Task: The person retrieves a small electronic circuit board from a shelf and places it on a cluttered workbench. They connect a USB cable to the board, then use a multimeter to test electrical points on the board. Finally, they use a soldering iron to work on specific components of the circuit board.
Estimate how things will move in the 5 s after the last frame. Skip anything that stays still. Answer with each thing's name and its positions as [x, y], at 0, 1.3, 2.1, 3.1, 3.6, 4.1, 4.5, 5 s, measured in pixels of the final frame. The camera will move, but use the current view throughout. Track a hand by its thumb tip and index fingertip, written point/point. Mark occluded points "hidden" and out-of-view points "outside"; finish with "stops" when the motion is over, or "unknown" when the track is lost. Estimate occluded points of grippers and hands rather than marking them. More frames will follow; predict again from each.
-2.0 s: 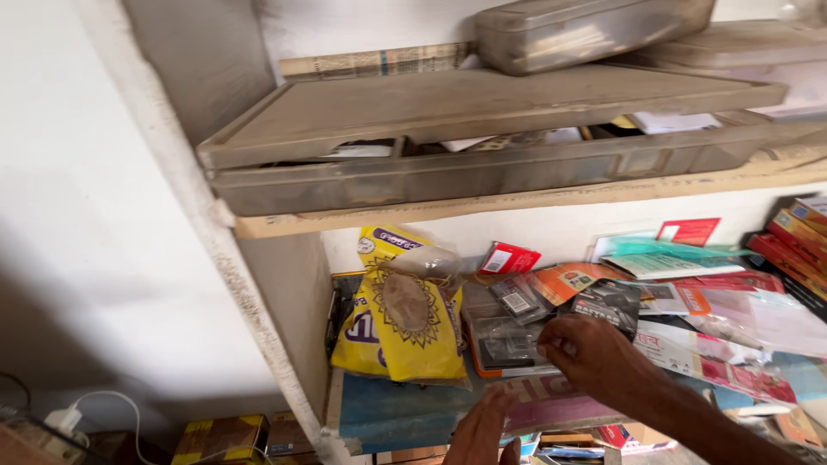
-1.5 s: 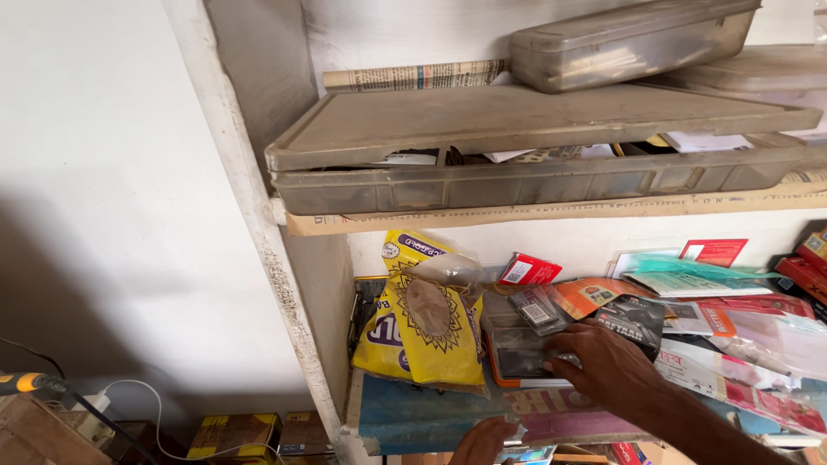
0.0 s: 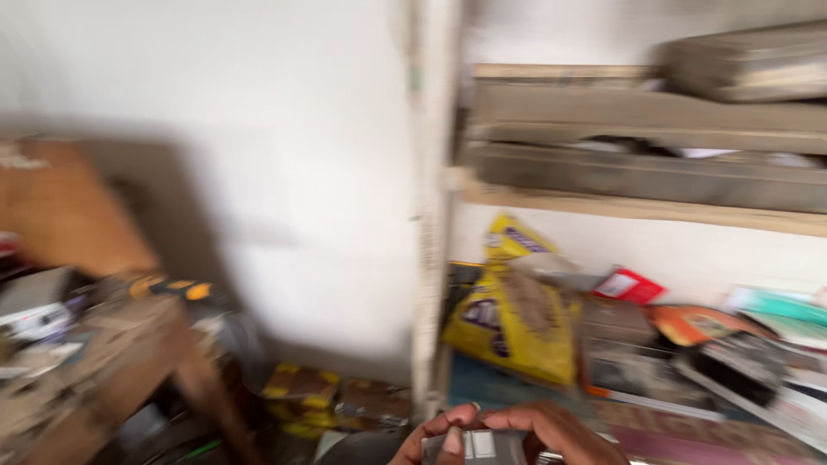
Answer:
black phone battery: [468, 450] outside outside outside outside outside outside outside
clear plastic zip bag: [478, 450] outside outside outside outside stops
left hand: [453, 417]/[462, 407] outside outside outside outside outside outside outside
right hand: [517, 441]/[499, 413] outside outside outside outside outside outside outside

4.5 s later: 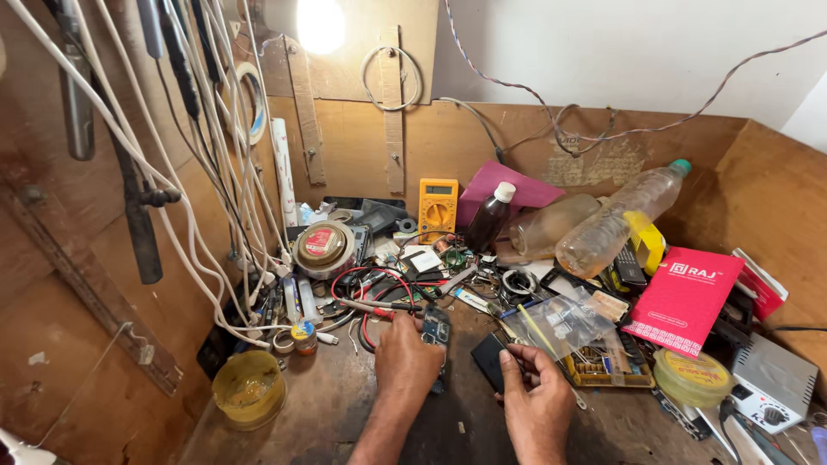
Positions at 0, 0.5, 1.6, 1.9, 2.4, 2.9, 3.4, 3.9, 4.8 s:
blue phone circuit board with screen: [435, 341] [426, 351] [432, 381] [432, 381] [432, 381] [432, 381] [432, 381] [432, 381] [454, 344]
white USB cable: hidden hidden outside outside outside outside outside [536, 450] [522, 334]
left hand: [432, 343]/[414, 325] [424, 358]/[418, 340] [396, 399]/[375, 360] outside [50, 433]/outside [45, 400]/outside [39, 378]/outside outside [444, 351]/[425, 340]
right hand: [506, 354]/[509, 348] [492, 360]/[508, 337] [488, 375]/[497, 348] [461, 393]/[469, 373] outside outside outside [553, 324]/[532, 327] [520, 342]/[519, 347]

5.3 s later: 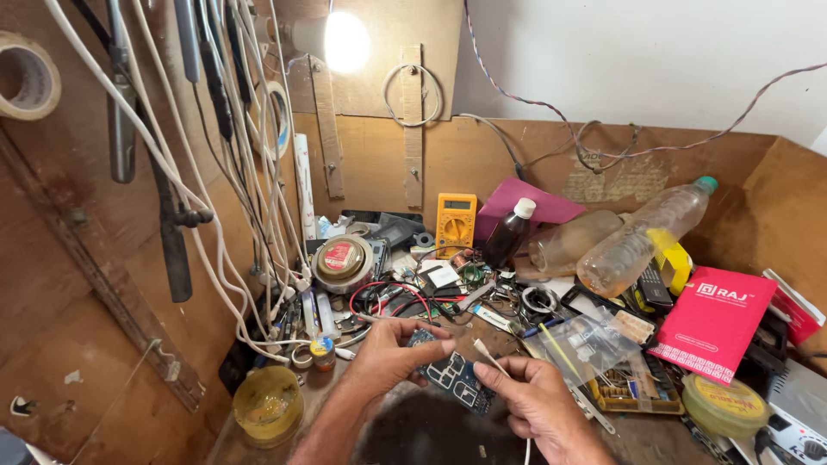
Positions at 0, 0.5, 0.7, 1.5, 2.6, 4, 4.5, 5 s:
blue phone circuit board with screen: [451, 372] [469, 339] [470, 332] [475, 337] [447, 292] stops
white USB cable: [491, 360] [521, 441] [526, 443] [520, 458] [510, 433] stops
left hand: [449, 342]/[448, 341] [461, 340]/[473, 330] [464, 327]/[474, 319] [496, 336]/[484, 328] [432, 286]/[449, 273] [432, 285]/[445, 268] [433, 284]/[447, 267] [439, 286]/[450, 273]
right hand: [482, 370]/[484, 377] [508, 345]/[502, 366] [522, 345]/[505, 345] [515, 356]/[508, 352] [484, 329]/[487, 324] [483, 323]/[482, 327] stops

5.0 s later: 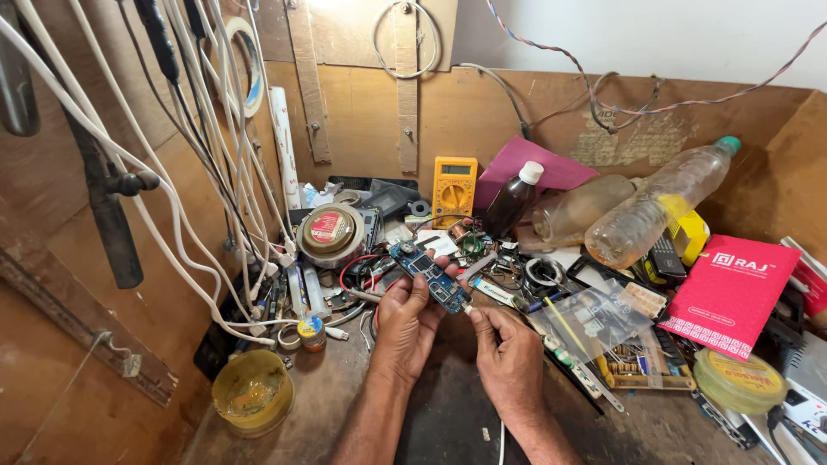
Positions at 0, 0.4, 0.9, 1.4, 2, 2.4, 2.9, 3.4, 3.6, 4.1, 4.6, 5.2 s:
blue phone circuit board with screen: [430, 276] [431, 277] [436, 275] [438, 277] [437, 278] [436, 276] [438, 277] [448, 279] stops
white USB cable: [503, 440] [503, 442] [502, 436] [501, 435] [500, 436] [500, 435] [499, 436] [501, 458] [497, 450] [493, 440] [491, 433] [491, 432]
left hand: [420, 273]/[432, 256] [422, 271]/[430, 261] [428, 275]/[422, 267] [422, 282]/[417, 271] [421, 282]/[416, 270] [419, 280]/[414, 269] [421, 282]/[414, 270] [440, 291]/[423, 262] [453, 298]/[428, 254] stops
right hand: [474, 312]/[472, 315] [470, 312]/[472, 307] [466, 318]/[470, 312] [469, 318]/[472, 312] [467, 317]/[471, 315] [458, 326]/[471, 314] stops

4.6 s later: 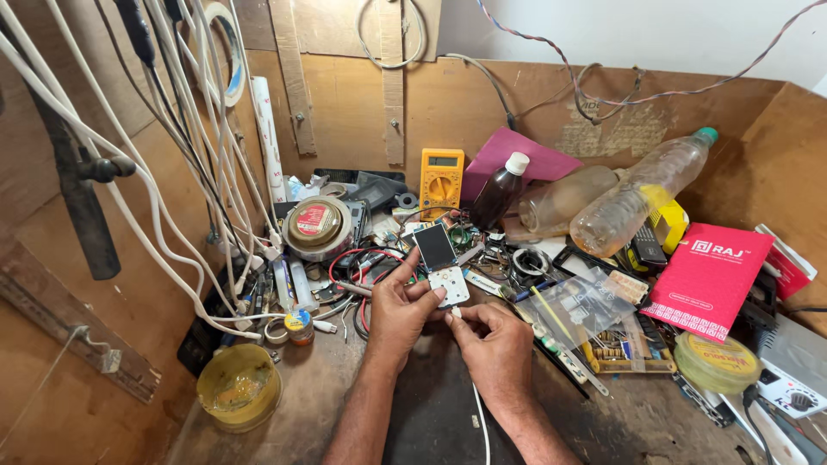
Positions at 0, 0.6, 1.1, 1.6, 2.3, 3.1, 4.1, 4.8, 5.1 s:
blue phone circuit board with screen: [441, 265] [441, 266] [441, 266] [442, 264] [442, 263] [420, 273] stops
left hand: [443, 293]/[418, 248] [442, 292]/[417, 249] [442, 292]/[417, 248] [438, 287]/[418, 247] [435, 283]/[418, 246] [394, 258]/[412, 244] [396, 258]/[412, 242] [405, 264]/[411, 254] [412, 270]/[412, 260]

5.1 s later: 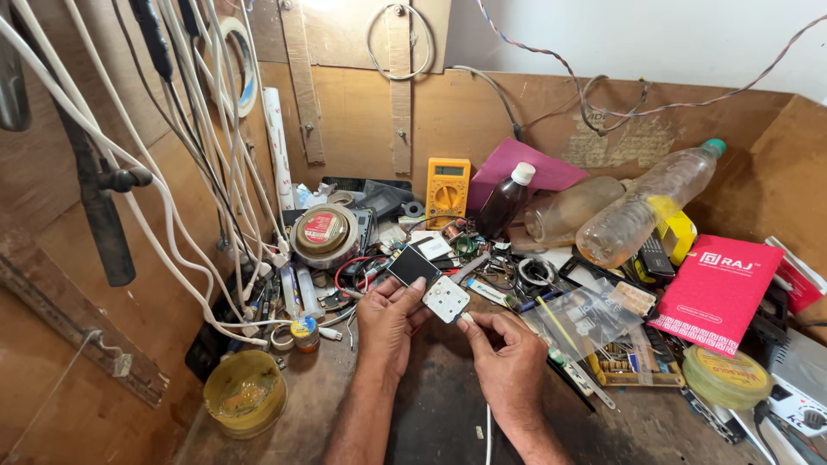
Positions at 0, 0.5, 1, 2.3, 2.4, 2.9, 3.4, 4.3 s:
white USB cable: [488, 433] [491, 433] [492, 436] [491, 433] [492, 433] [488, 440] [487, 448] [488, 451]
left hand: [420, 281]/[420, 270] [421, 282]/[419, 271] [424, 282]/[422, 272] [438, 291]/[428, 272] [439, 291]/[430, 274] [437, 289]/[443, 273] [439, 295]/[448, 267] [446, 303]/[451, 275]
right hand: [464, 323]/[471, 317] [465, 324]/[469, 317] [466, 324]/[470, 317] [469, 324]/[475, 317] [468, 324]/[476, 317] [473, 323]/[479, 316] [445, 325]/[454, 292] [451, 318]/[464, 276]

